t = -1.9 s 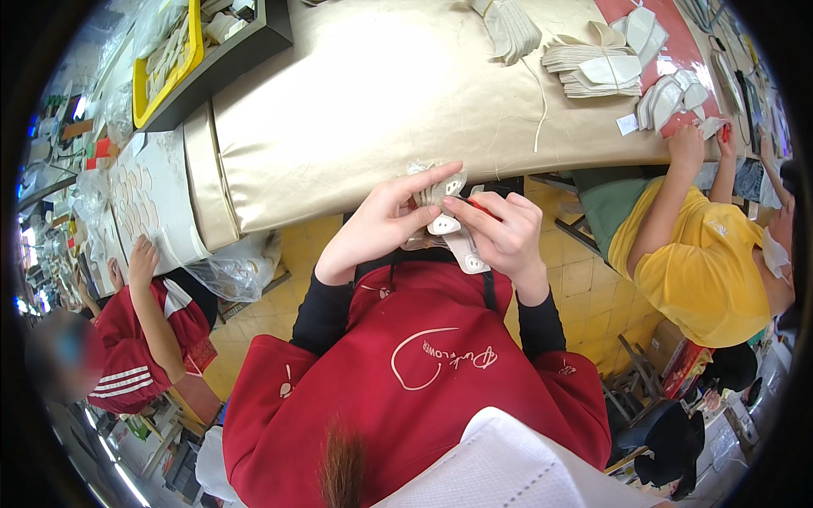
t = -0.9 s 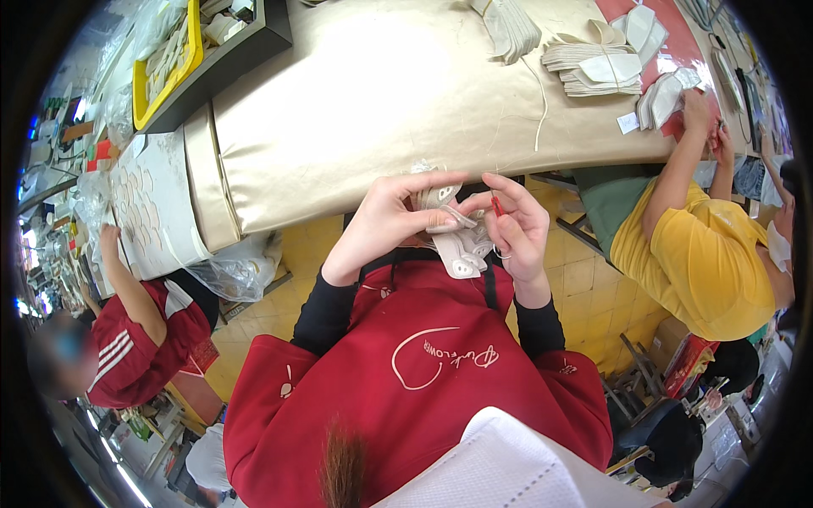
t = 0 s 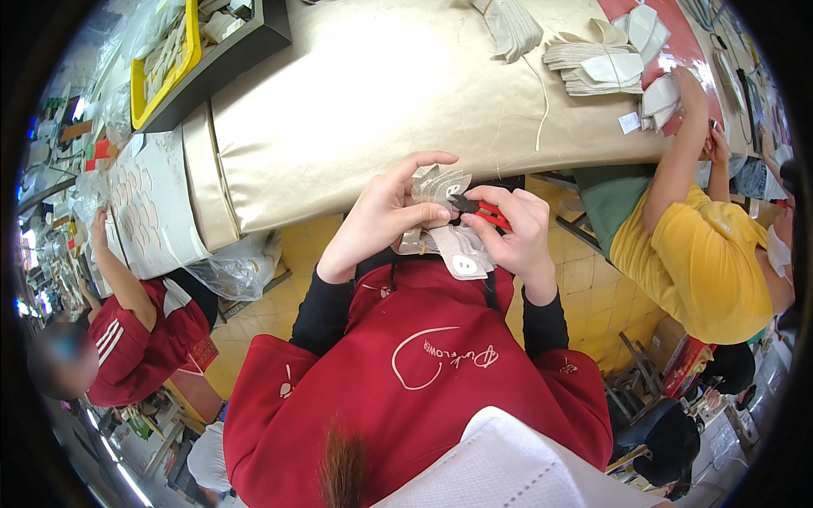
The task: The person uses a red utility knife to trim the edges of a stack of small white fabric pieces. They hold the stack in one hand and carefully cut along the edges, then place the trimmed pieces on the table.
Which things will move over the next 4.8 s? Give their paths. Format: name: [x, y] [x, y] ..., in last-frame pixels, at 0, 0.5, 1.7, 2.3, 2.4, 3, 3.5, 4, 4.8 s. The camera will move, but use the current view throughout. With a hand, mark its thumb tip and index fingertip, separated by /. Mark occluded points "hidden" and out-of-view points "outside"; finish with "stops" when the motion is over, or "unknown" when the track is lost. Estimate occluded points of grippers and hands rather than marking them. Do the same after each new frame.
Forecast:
left hand: [443, 212]/[448, 163] [441, 217]/[445, 167] [444, 217]/[446, 168] [441, 210]/[453, 182] stops

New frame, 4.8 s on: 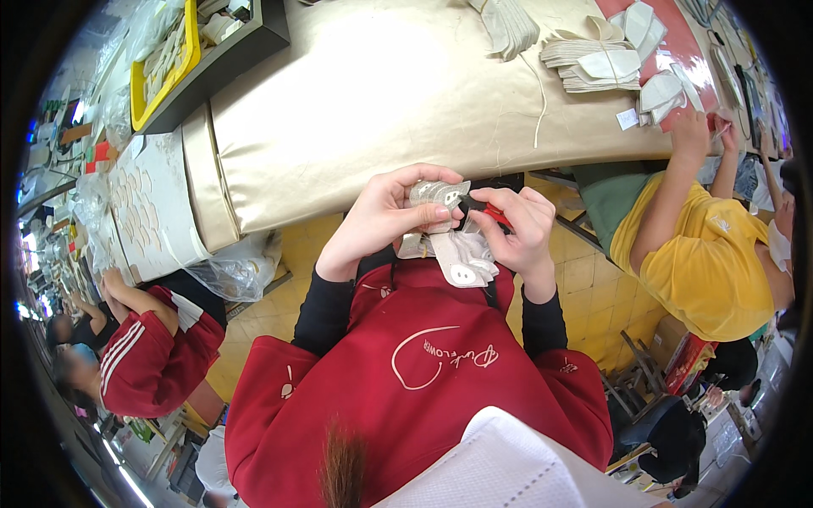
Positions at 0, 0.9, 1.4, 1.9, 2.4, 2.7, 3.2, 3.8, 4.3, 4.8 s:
bundle of small white and beige fabric pieces: hidden [456, 228] [453, 226] [455, 225] [450, 225] [450, 224] [452, 226] [460, 219] [464, 210] [460, 200]
red cutting tool with dark blades: [490, 211] [506, 205] [493, 207] [494, 237] [463, 212] [459, 214] [481, 212] [508, 204] [536, 203] [506, 211]
right hand: [471, 213]/[477, 196] [484, 204]/[495, 185] [488, 219]/[472, 186] [476, 252]/[467, 216] [467, 219]/[455, 198] [473, 221]/[452, 200] [475, 227]/[450, 206] [476, 214]/[479, 173] [506, 200]/[510, 199] [477, 221]/[473, 204]

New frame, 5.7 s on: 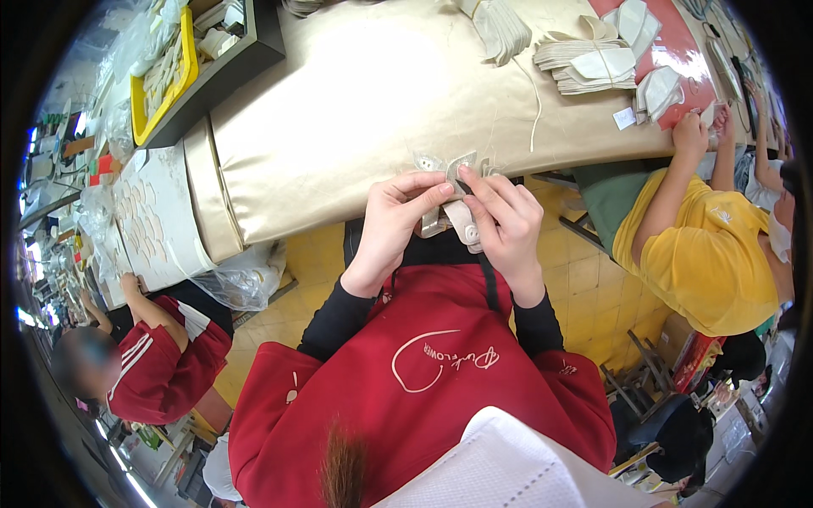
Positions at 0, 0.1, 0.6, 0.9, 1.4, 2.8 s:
bundle of small white and beige fabric pieces: [455, 203] [454, 202] [459, 200] [460, 199] [457, 200] [408, 118]
left hand: [444, 185]/[447, 176] [445, 186]/[448, 179] [442, 183]/[448, 171] [451, 191]/[450, 178] [449, 196]/[452, 192] unknown
right hand: [467, 196]/[461, 167] [469, 199]/[457, 173] [492, 187]/[492, 165] [482, 194]/[480, 170] [478, 203]/[457, 177] [420, 156]/[419, 129]

